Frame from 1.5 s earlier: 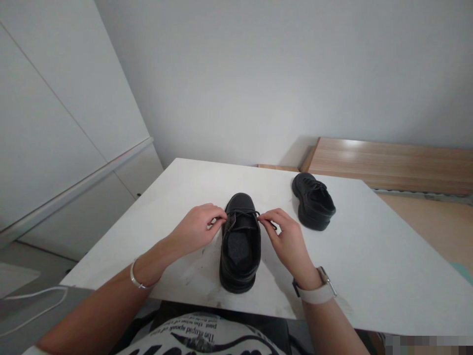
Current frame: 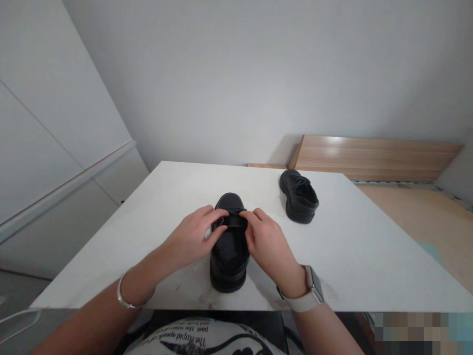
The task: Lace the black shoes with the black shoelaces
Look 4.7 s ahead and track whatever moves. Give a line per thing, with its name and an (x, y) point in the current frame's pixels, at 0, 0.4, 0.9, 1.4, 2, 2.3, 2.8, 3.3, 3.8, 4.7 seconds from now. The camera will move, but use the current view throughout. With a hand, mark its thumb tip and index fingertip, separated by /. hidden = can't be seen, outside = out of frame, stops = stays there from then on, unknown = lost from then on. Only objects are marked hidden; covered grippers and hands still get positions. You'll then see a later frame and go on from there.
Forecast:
left hand: (224, 225)/(229, 217) (220, 222)/(223, 225) (218, 174)/(219, 175) (235, 186)/(237, 182) (230, 191)/(232, 179) (204, 188)/(207, 189) (208, 229)/(214, 232) (211, 232)/(216, 235) (216, 234)/(220, 236) (218, 229)/(221, 231)
right hand: (250, 225)/(238, 217) (247, 221)/(240, 223) (253, 178)/(243, 180) (234, 184)/(233, 185) (244, 194)/(245, 193) (269, 199)/(268, 205) (254, 231)/(250, 232) (254, 235)/(250, 239) (252, 235)/(246, 238) (251, 230)/(245, 232)

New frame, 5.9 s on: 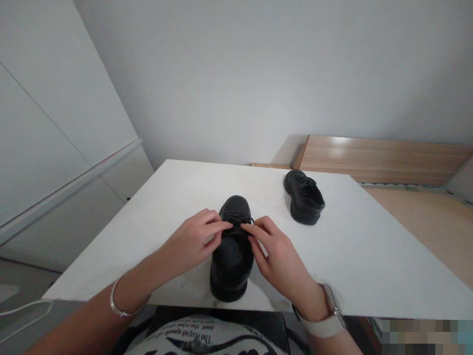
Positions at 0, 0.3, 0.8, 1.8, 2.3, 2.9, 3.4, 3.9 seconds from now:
left hand: (221, 230)/(233, 227) (224, 233)/(228, 235) (237, 214)/(241, 214) (243, 226)/(245, 230) (243, 231)/(248, 232) (238, 227)/(246, 228) (228, 227)/(222, 232) (248, 222)/(240, 216)
right hand: (252, 239)/(239, 227) (255, 233)/(244, 230) (247, 217)/(244, 219) (240, 218)/(232, 222) (253, 214)/(241, 214) (241, 223)/(240, 222) (264, 223)/(262, 225) (251, 223)/(248, 224)

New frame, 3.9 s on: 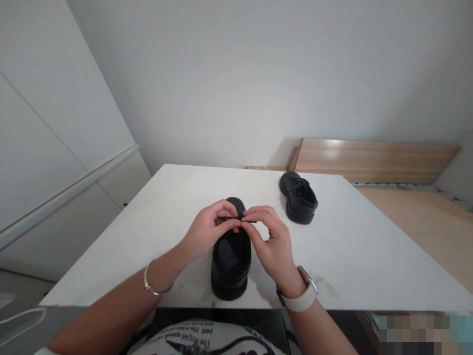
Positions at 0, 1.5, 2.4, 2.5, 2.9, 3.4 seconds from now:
black leather shoe: (231, 248) (231, 248) (231, 248) (231, 248) (231, 248) (248, 234)
black shoelace: (237, 220) (239, 225) (238, 223) (238, 223) (234, 224) (249, 214)
left hand: (243, 222)/(236, 217) (235, 230)/(237, 231) (234, 224)/(240, 226) (231, 225)/(238, 229) (227, 236)/(234, 240) (179, 258)/(181, 240)
right hand: (245, 222)/(243, 224) (245, 230)/(240, 227) (243, 224)/(238, 224) (243, 225)/(239, 226) (245, 223)/(242, 224) (266, 215)/(258, 206)

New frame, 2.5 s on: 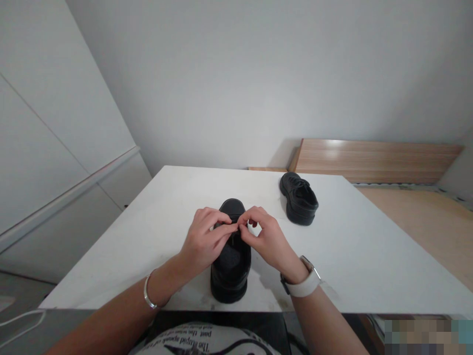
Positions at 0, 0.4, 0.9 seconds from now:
black leather shoe: (231, 250) (231, 250) (249, 235)
black shoelace: (237, 224) (234, 225) (248, 214)
left hand: (231, 226)/(238, 230) (227, 237)/(233, 241) (179, 259)/(181, 241)
right hand: (243, 225)/(239, 227) (245, 224)/(242, 224) (266, 216)/(258, 207)

